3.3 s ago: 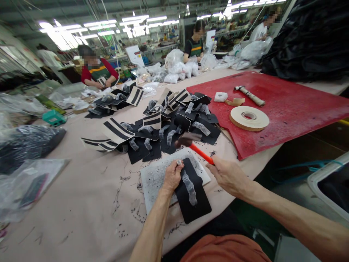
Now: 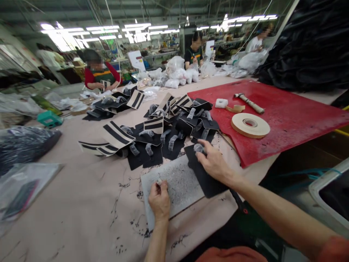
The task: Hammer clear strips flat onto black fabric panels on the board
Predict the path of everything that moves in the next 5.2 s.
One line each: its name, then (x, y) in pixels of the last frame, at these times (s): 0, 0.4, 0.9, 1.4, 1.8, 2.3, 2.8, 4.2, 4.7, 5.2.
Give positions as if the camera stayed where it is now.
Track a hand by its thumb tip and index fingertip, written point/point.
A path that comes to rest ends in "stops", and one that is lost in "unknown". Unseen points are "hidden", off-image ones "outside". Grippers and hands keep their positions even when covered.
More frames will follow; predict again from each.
claw hammer with orange and black handle: (236, 195) (236, 195) (236, 195) (236, 195) (229, 178) (226, 184) (225, 166) (226, 171) stops
small white-wrapped punch tool: (160, 183) (160, 182) (177, 171) (181, 170) (184, 171) (184, 171) (184, 171) (163, 163) (166, 176) (171, 174)
black fabric panel with clear strip: (206, 170) (192, 199) (193, 199) (194, 198) (197, 201) (198, 203) (197, 201) (194, 202) (191, 196) (189, 200)
left hand: (164, 181)/(164, 184) (163, 180)/(163, 179) (179, 169)/(180, 168) (182, 171)/(185, 169) (186, 172)/(189, 171) (186, 173)/(189, 173) (186, 173)/(189, 174) (166, 157)/(163, 161) (170, 173)/(169, 174) (172, 172)/(173, 172)
right hand: (198, 152)/(197, 141) (189, 195)/(187, 183) (189, 193)/(187, 187) (190, 193)/(188, 186) (223, 181)/(222, 178) (216, 181)/(220, 182) (220, 172)/(221, 174) (194, 185)/(187, 182) (189, 198)/(190, 180) (182, 204)/(186, 188)

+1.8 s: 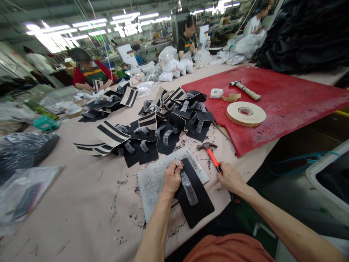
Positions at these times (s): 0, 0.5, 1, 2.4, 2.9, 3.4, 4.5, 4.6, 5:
claw hammer with orange and black handle: (219, 168) (208, 170) (209, 155) (221, 161) (221, 161) (221, 161) (217, 163) (213, 158) (201, 155)
small white-wrapped punch tool: (178, 164) (178, 164) (178, 164) (154, 158) (159, 171) (165, 168) (171, 168) stops
black fabric panel with clear strip: (191, 192) (192, 193) (191, 192) (188, 193) (186, 188) (184, 191) stops
left hand: (180, 165)/(183, 164) (180, 166)/(183, 166) (180, 166)/(183, 166) (156, 153)/(154, 157) (163, 168)/(163, 168) (166, 166)/(167, 166) (173, 169)/(176, 168) stops
right hand: (217, 171)/(217, 168) (207, 171)/(211, 172) (209, 163)/(212, 165) (188, 177)/(181, 175) (184, 190)/(184, 173) (177, 196)/(182, 181) (212, 161)/(213, 166) (208, 158)/(211, 165) (198, 163)/(201, 164)

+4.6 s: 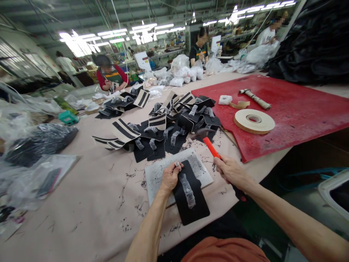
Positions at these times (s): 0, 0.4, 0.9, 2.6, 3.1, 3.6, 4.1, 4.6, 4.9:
claw hammer with orange and black handle: (219, 159) (208, 155) (207, 166) hidden (227, 164) stops
small white-wrapped punch tool: (178, 164) (178, 164) (179, 166) hidden (149, 177) (155, 176) (160, 174) (160, 176) (172, 162)
black fabric panel with clear strip: (190, 192) (190, 191) (190, 192) hidden (186, 163) hidden hidden hidden hidden
black fabric panel with clear strip: (174, 141) (174, 141) (174, 141) (174, 141) (174, 141) (174, 141) (171, 139) (190, 184) (190, 185)
right hand: (214, 159)/(216, 165) (204, 162)/(207, 163) (207, 165)/(210, 167) unknown

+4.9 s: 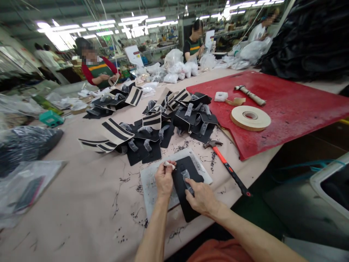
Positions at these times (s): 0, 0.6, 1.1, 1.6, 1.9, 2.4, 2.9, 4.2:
claw hammer with orange and black handle: (226, 164) (226, 164) (226, 164) (225, 163) (210, 164) (214, 151) (223, 160) (222, 162)
small white-wrapped punch tool: (169, 164) (175, 161) (178, 161) (181, 161) (181, 163) (181, 161) (182, 162) (160, 165)
left hand: (170, 163)/(171, 162) (176, 160)/(178, 160) (180, 162)/(182, 161) (183, 162)/(185, 162) (182, 163)/(185, 163) (183, 163)/(186, 164) (183, 164)/(185, 163) (163, 163)/(163, 164)
right hand: (188, 191)/(185, 179) (187, 189)/(185, 182) (204, 172)/(204, 166) (219, 157)/(219, 164) (208, 163)/(214, 166) (212, 155)/(215, 159) (219, 160)/(223, 167) (184, 182)/(184, 168)

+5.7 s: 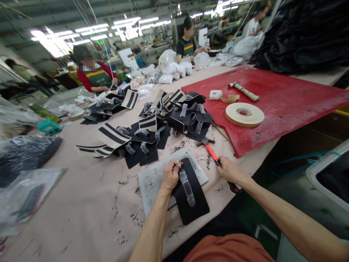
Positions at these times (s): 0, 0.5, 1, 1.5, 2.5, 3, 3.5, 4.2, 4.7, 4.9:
claw hammer with orange and black handle: (219, 164) (207, 163) (207, 158) (218, 160) (221, 160) stops
small white-wrapped punch tool: (178, 163) (178, 162) (178, 164) (179, 162) (148, 175) (151, 177) (153, 179) (154, 172) (168, 162) (168, 163)
black fabric panel with clear strip: (189, 191) (189, 190) (189, 191) (189, 190) (183, 170) hidden hidden hidden hidden hidden
black fabric panel with clear strip: (148, 151) (148, 151) (148, 151) (148, 151) (148, 151) (148, 151) (160, 164) (182, 187) stops
left hand: (179, 164)/(181, 163) (180, 164)/(183, 164) (180, 165)/(183, 165) (180, 165)/(183, 165) (153, 169)/(153, 172) unknown
right hand: (218, 165)/(218, 163) (206, 165)/(211, 167) (205, 161)/(210, 163) (215, 161)/(218, 166) (187, 151)/(184, 153) (129, 184)/(129, 171) unknown

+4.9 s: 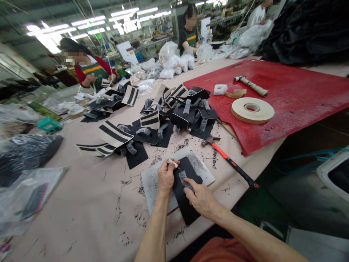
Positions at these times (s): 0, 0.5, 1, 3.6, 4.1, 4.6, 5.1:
black fabric panel with clear strip: (188, 188) (190, 190) (191, 190) hidden (195, 193) stops
right hand: (186, 188)/(184, 179) (207, 166)/(207, 161) (218, 159)/(220, 162) unknown

